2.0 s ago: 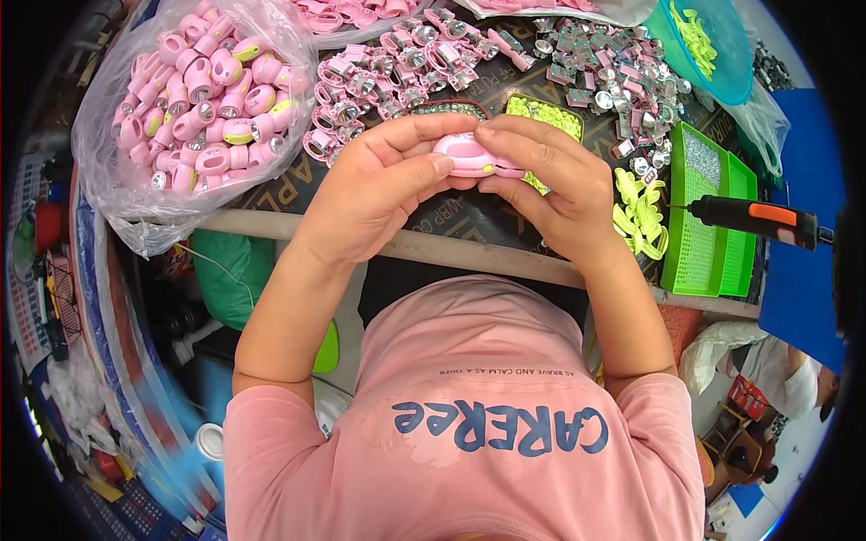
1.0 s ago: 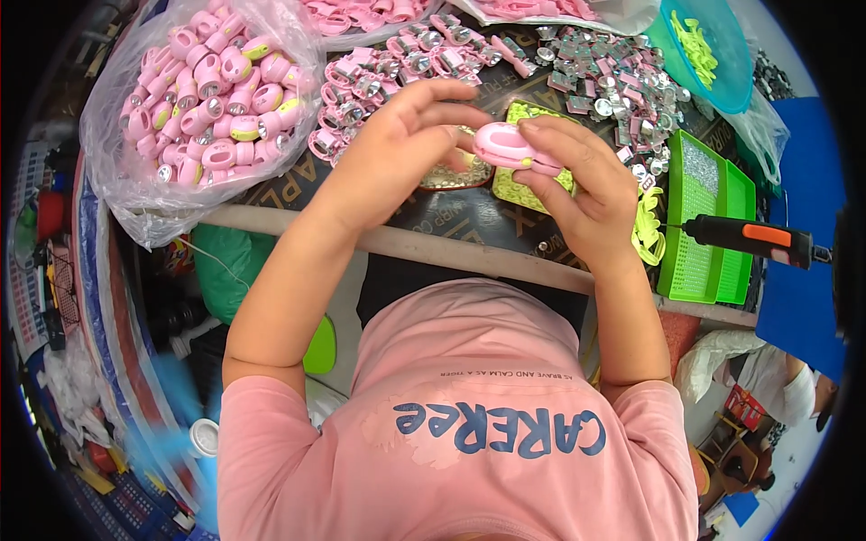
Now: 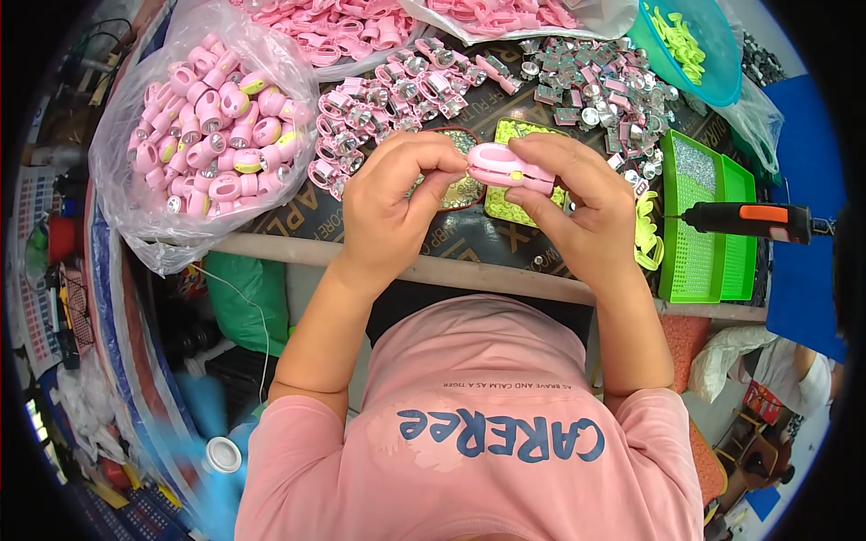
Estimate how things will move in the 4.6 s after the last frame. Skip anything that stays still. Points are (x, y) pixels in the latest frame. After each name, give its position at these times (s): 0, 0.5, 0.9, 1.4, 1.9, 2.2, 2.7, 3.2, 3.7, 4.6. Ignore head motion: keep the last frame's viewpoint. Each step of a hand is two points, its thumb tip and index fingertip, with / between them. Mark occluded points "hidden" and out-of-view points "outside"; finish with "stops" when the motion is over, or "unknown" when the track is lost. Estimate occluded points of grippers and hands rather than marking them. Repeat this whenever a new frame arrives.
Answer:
pink mini flashlight: (510, 169) (503, 167) (508, 166) (528, 168) (508, 182) (486, 189) (519, 194) (518, 178) (567, 236) (547, 187)
yellow-green battery cover: hidden hidden hidden hidden hidden hidden hidden hidden (623, 238) (578, 209)
left hand: (448, 172)/(451, 161) (446, 170)/(454, 160) (452, 170)/(458, 155) (500, 177)/(496, 121) (490, 174)/(488, 101) (443, 157)/(450, 128) (534, 126)/(542, 134) (492, 116)/(539, 147) (590, 237)/(579, 228) (522, 142)/(547, 146)
right hand: (515, 192)/(516, 144) (510, 192)/(510, 143) (514, 188)/(514, 146) (532, 189)/(541, 149) (503, 205)/(525, 157) (478, 219)/(509, 172) (555, 182)/(554, 153) (613, 251)/(611, 251) (621, 248)/(624, 233) (569, 219)/(575, 184)

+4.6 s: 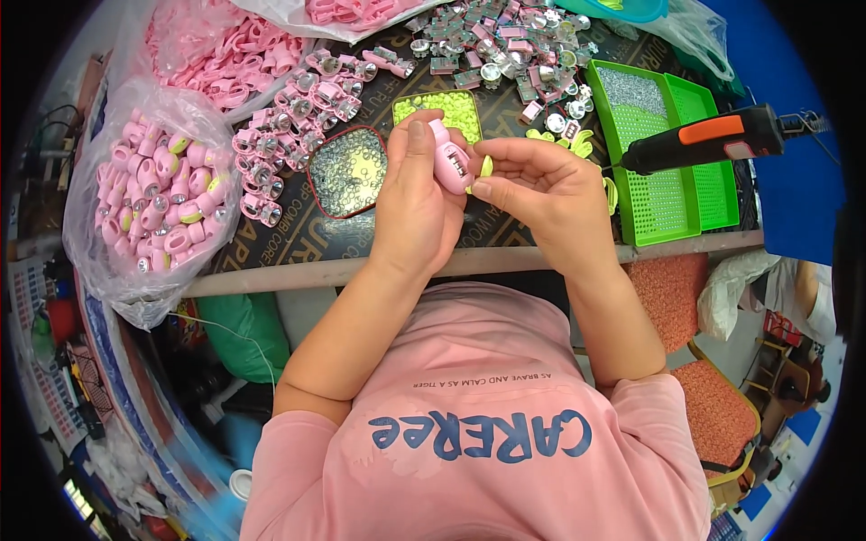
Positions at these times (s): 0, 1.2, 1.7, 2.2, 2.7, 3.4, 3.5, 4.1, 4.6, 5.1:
pink mini flashlight: (449, 158) (492, 184) (504, 226) (513, 235) stops
black and orange electric screwdriver: (704, 142) (704, 142) (710, 124) (733, 153) (729, 147) (699, 205) (699, 206) (682, 242) (791, 215) (787, 195)
yellow-green battery cover: (484, 170) (506, 168) (520, 214) (530, 225) (530, 225) (532, 221) (532, 222) (528, 222) (525, 237) (523, 227)
left hand: (407, 121)/(441, 116) (475, 211)/(480, 129) (496, 247)/(502, 197) (503, 258)/(519, 215) (501, 257)/(518, 216) (506, 253)/(514, 217) (507, 252)/(513, 217) (505, 253)/(507, 220) (496, 265)/(524, 244) (492, 265)/(520, 251)
right hand: (476, 184)/(476, 145) (514, 201)/(520, 161) (678, 108)/(672, 87) (691, 120)/(708, 124) (685, 115)/(700, 121) (613, 190)/(638, 193) (606, 190)/(632, 197) (582, 222)/(620, 216) (762, 171)/(770, 185) (761, 153)/(766, 165)

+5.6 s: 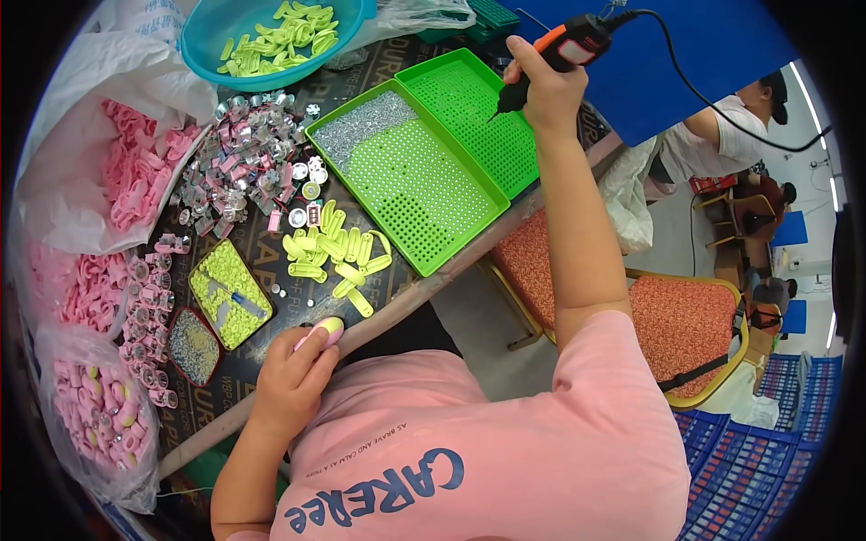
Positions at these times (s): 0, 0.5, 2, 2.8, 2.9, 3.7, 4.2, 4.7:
pink mini flashlight: (319, 337) (322, 336) (332, 336) (305, 330) (246, 326) hidden hidden hidden
black and orange electric screwdriver: (555, 60) (531, 53) (265, 274) (282, 227) (308, 175) (326, 182) stops
yellow-green battery cover: (329, 326) (331, 326) (335, 323) (311, 317) hidden hidden hidden hidden
pink flashlight half with LED module: (172, 245) (172, 245) (172, 245) (172, 245) (172, 245) (172, 245) (176, 238) (173, 310)
left hand: (323, 365)/(333, 350) (326, 367)/(335, 348) (346, 355)/(339, 337) (320, 360)/(315, 349) (247, 343)/(236, 328) unknown
right hand: (508, 44)/(524, 53) (484, 46)/(502, 53) (251, 312)/(270, 276) (265, 278)/(279, 219) (287, 211)/(293, 161) (320, 352)/(289, 319) (186, 243)/(183, 223) (192, 297)/(162, 299)

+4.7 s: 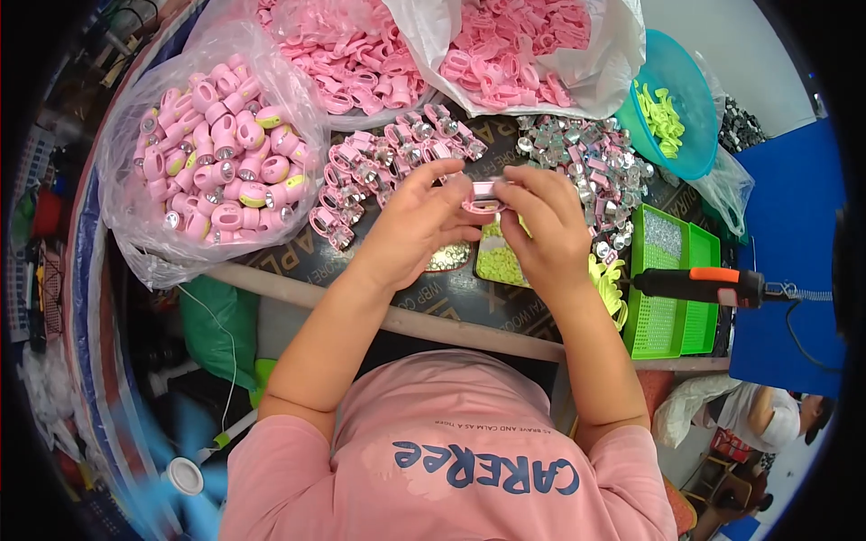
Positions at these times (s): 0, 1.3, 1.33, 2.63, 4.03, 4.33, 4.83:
pink flashlight half with LED module: (483, 197) (460, 215) (461, 216) (445, 218) (444, 214) (456, 230) (471, 256)
pink flashlight top shell: hidden hidden hidden hidden (515, 103) (491, 217) (495, 242)
left hand: (461, 183)/(463, 169) (437, 207)/(455, 194) (441, 208)/(459, 197) (423, 212)/(441, 200) (439, 236)/(444, 194) (466, 250)/(469, 197) (482, 271)/(485, 200)
right hand: (510, 211)/(504, 187) (517, 230)/(514, 226) (515, 232)/(514, 226) (503, 93)/(508, 74) (516, 127)/(522, 101) (506, 251)/(512, 205) (509, 269)/(515, 232)

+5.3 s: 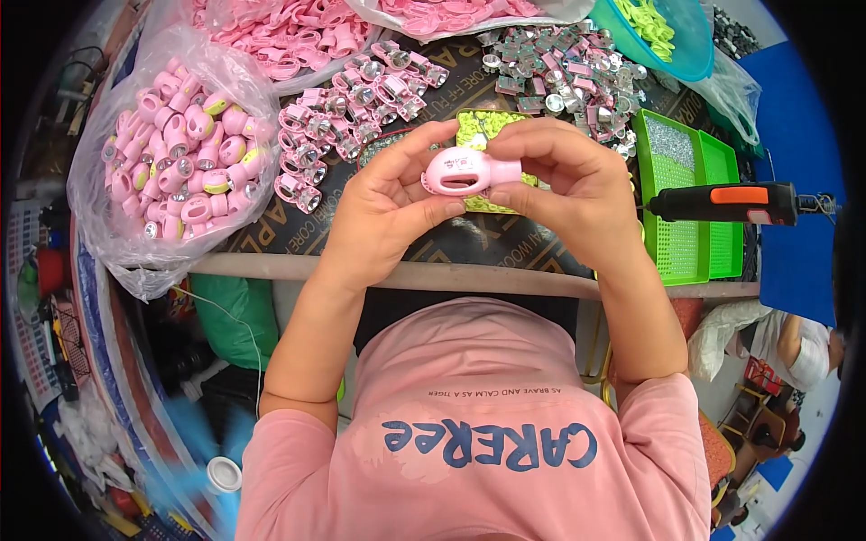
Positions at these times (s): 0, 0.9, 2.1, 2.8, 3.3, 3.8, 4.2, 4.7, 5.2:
pink flashlight top shell: (471, 172) (466, 173) (462, 179) (454, 183) (447, 179) (444, 183) stops
small yellow-green switch button: hidden hidden (473, 201) hidden hidden (455, 201) stops
left hand: (461, 206)/(447, 123) (460, 205)/(453, 133) (457, 213)/(447, 139) (446, 219)/(437, 145) (445, 215)/(430, 135) (436, 215)/(429, 146) (437, 211)/(431, 145) (439, 206)/(432, 139) (403, 195)/(427, 151)
right hand: (497, 193)/(497, 150) (503, 187)/(496, 150) (482, 215)/(477, 166) (480, 203)/(472, 170) (473, 196)/(466, 166) (468, 212)/(456, 167) (466, 210)/(456, 165) (459, 206)/(453, 160) (458, 215)/(449, 165)

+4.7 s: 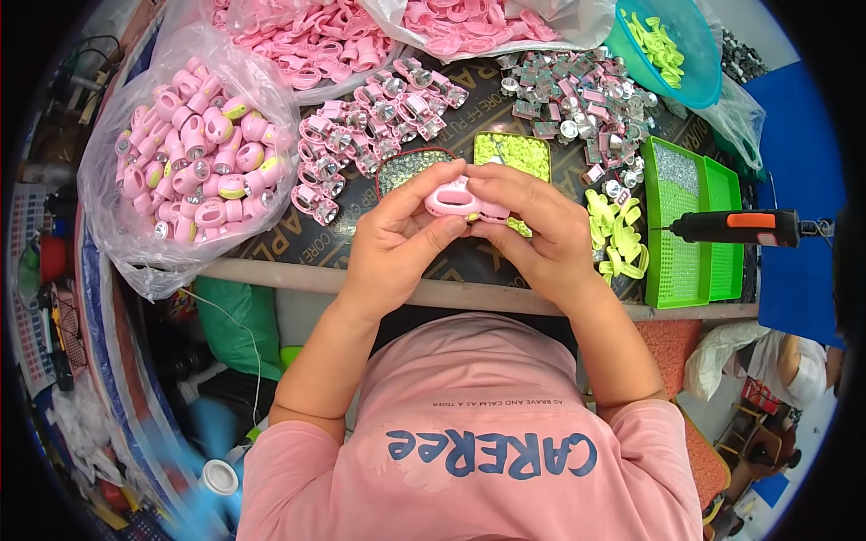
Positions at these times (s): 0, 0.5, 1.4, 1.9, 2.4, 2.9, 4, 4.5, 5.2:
pink flashlight half with LED module: (467, 216) (461, 222) (454, 226) (464, 221) (502, 221) (492, 243) (459, 243) (499, 239) (518, 206)
pink flashlight top shell: (464, 200) (459, 205) (450, 207) (461, 203) (501, 204) (492, 223) (460, 227) (500, 222) (519, 191)
small yellow-green switch button: (472, 216) (469, 222) (462, 226) (472, 219) (512, 217) (502, 242) hidden (509, 239) (525, 206)
left hand: (458, 227)/(454, 162) (424, 215)/(449, 173) (432, 234)/(435, 170) (441, 217)/(450, 168) (460, 236)/(453, 203) (459, 249)/(449, 230) (474, 237)/(471, 187) (452, 225)/(469, 194) (423, 212)/(433, 197)
right hand: (477, 228)/(475, 184) (475, 237)/(470, 189) (474, 239)/(466, 188) (478, 229)/(471, 185) (503, 246)/(510, 185) (500, 258)/(504, 207) (476, 259)/(476, 216) (510, 246)/(513, 206) (524, 220)/(532, 177)

